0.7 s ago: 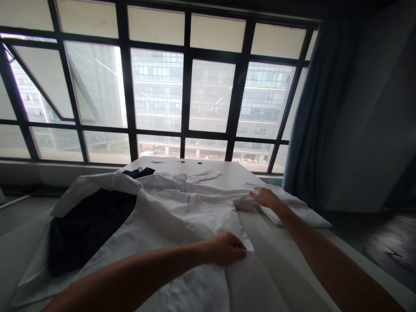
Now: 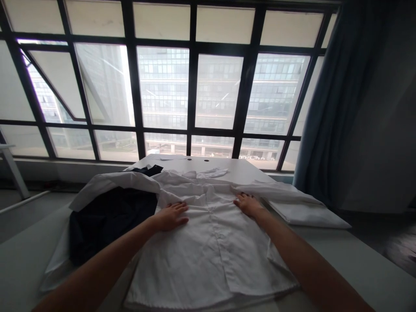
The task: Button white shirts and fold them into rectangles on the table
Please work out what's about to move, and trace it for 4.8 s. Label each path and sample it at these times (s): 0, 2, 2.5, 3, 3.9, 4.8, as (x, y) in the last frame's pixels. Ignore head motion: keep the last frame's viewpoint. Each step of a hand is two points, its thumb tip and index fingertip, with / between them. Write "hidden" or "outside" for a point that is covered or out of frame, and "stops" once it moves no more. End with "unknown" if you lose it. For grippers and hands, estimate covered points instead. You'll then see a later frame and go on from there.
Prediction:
long-sleeved white button-up shirt: (209, 234) (205, 210) (203, 207) (206, 244) (204, 240) (205, 236)
right hand: (235, 202)/(236, 197) (252, 203)/(253, 209) (253, 198)/(250, 203) (266, 203)/(258, 214) (248, 241)/(243, 230) (201, 206)/(208, 213)

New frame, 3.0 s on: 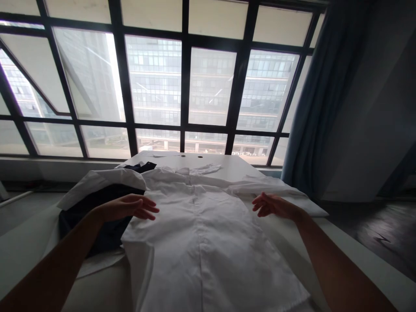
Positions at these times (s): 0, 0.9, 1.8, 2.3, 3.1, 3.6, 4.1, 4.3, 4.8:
long-sleeved white button-up shirt: (200, 234) (198, 232) (199, 227) (198, 224) (198, 226) stops
left hand: (146, 202)/(156, 209) (159, 260)/(176, 219) (187, 208)/(187, 213) (193, 207)/(193, 207) (196, 204)/(191, 208) stops
right hand: (256, 194)/(249, 205) (239, 230)/(235, 220) (195, 200)/(202, 206) (190, 206)/(194, 205) (196, 198)/(196, 203) (196, 199)/(196, 203) stops

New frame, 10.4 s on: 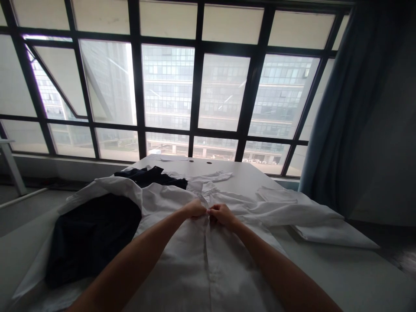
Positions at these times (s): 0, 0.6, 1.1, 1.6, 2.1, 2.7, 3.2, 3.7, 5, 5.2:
long-sleeved white button-up shirt: (206, 247) (207, 251) (207, 252) (206, 252) (206, 251) (211, 264) (206, 244) (207, 247) stops
right hand: (208, 211)/(208, 214) (210, 213)/(207, 214) (207, 213)/(206, 217) (207, 212)/(207, 217) (208, 211)/(209, 216) (213, 225)/(216, 221) (208, 197)/(206, 194) (197, 200)/(195, 199) (215, 191)/(215, 193) (215, 193)/(217, 187)

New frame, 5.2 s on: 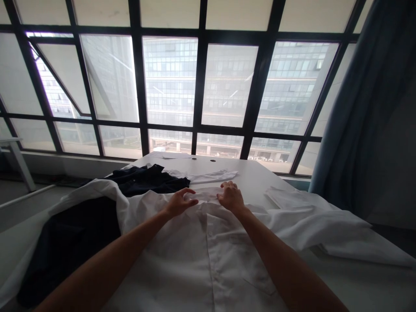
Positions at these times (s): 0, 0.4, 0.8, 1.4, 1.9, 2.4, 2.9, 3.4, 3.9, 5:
left hand: (198, 201)/(195, 194) (189, 196)/(191, 196) (187, 192)/(190, 194) (212, 212)/(214, 215) (211, 206)/(209, 213) (211, 213)/(209, 210) (207, 206)/(206, 206) (198, 199)/(198, 202) (195, 192)/(194, 193) (181, 201)/(180, 202)
right hand: (218, 195)/(220, 189) (219, 195)/(216, 190) (230, 196)/(224, 187) (216, 189)/(216, 186) (220, 194)/(218, 182) (217, 194)/(208, 188) (229, 191)/(225, 193) (223, 201)/(221, 200) (213, 200)/(224, 204) (237, 208)/(238, 207)

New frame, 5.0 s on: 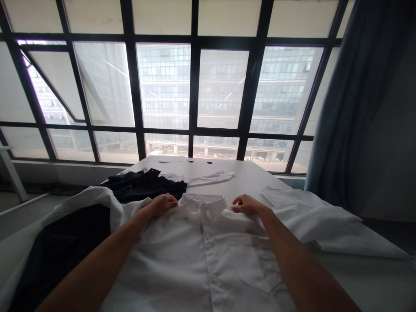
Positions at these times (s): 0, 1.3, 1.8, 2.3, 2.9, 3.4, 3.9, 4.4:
long-sleeved white button-up shirt: (207, 258) (207, 250) (207, 256) (208, 265) (208, 276) (207, 285) (208, 281) (211, 272)
left hand: (178, 205)/(176, 206) (172, 218)/(173, 208) unknown
right hand: (233, 209)/(234, 207) (228, 225)/(232, 214) (250, 235)/(250, 224) (252, 235)/(252, 224) (248, 258)/(239, 246) (246, 260)/(247, 268) (258, 268)/(262, 265) (261, 277)/(272, 284)

